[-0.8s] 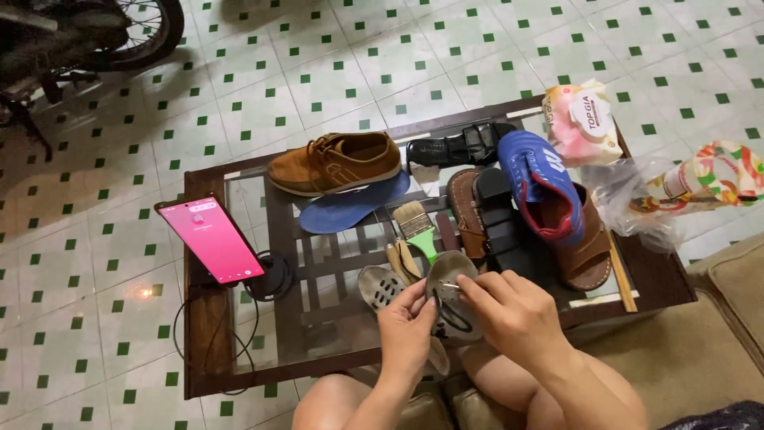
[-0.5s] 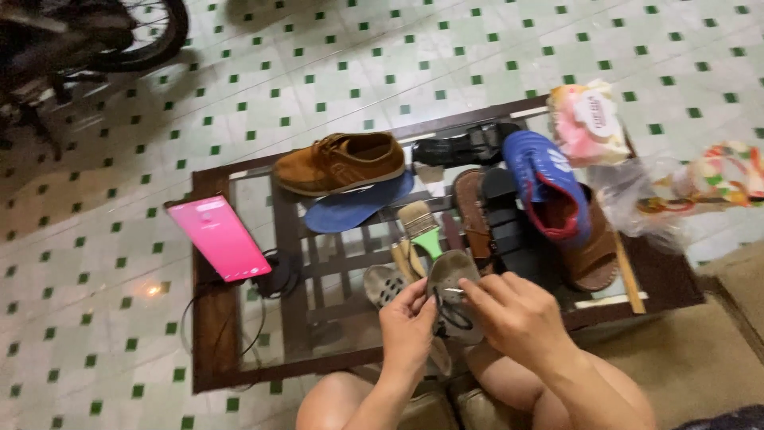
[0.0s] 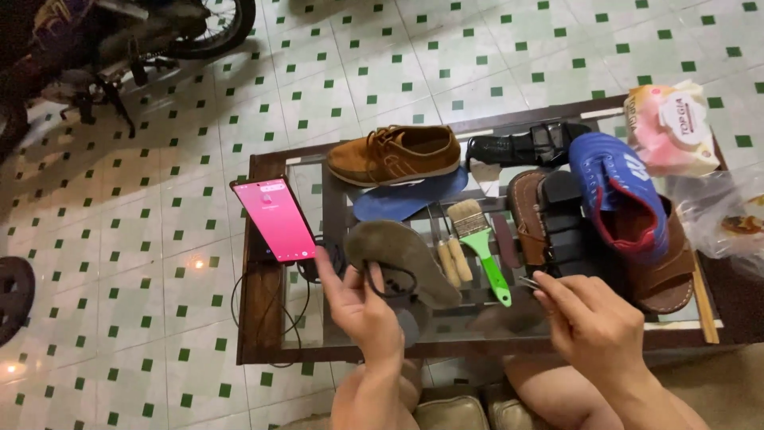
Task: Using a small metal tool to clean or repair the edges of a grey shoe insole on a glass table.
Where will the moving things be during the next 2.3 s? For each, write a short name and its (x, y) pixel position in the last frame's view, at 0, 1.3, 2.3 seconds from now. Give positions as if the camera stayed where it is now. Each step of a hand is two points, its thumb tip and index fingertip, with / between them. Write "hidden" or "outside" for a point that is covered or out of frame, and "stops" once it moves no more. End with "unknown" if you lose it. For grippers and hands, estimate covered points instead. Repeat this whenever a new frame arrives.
grey flip-flop sole with black strap: (396, 260) (399, 251) (371, 240)
small metal tool: (529, 283) (550, 273) (543, 276)
left hand: (370, 268)/(316, 252) (379, 260)/(325, 246) (356, 256)/(276, 255)
right hand: (544, 290)/(538, 272) (565, 282)/(560, 266) (553, 282)/(550, 268)

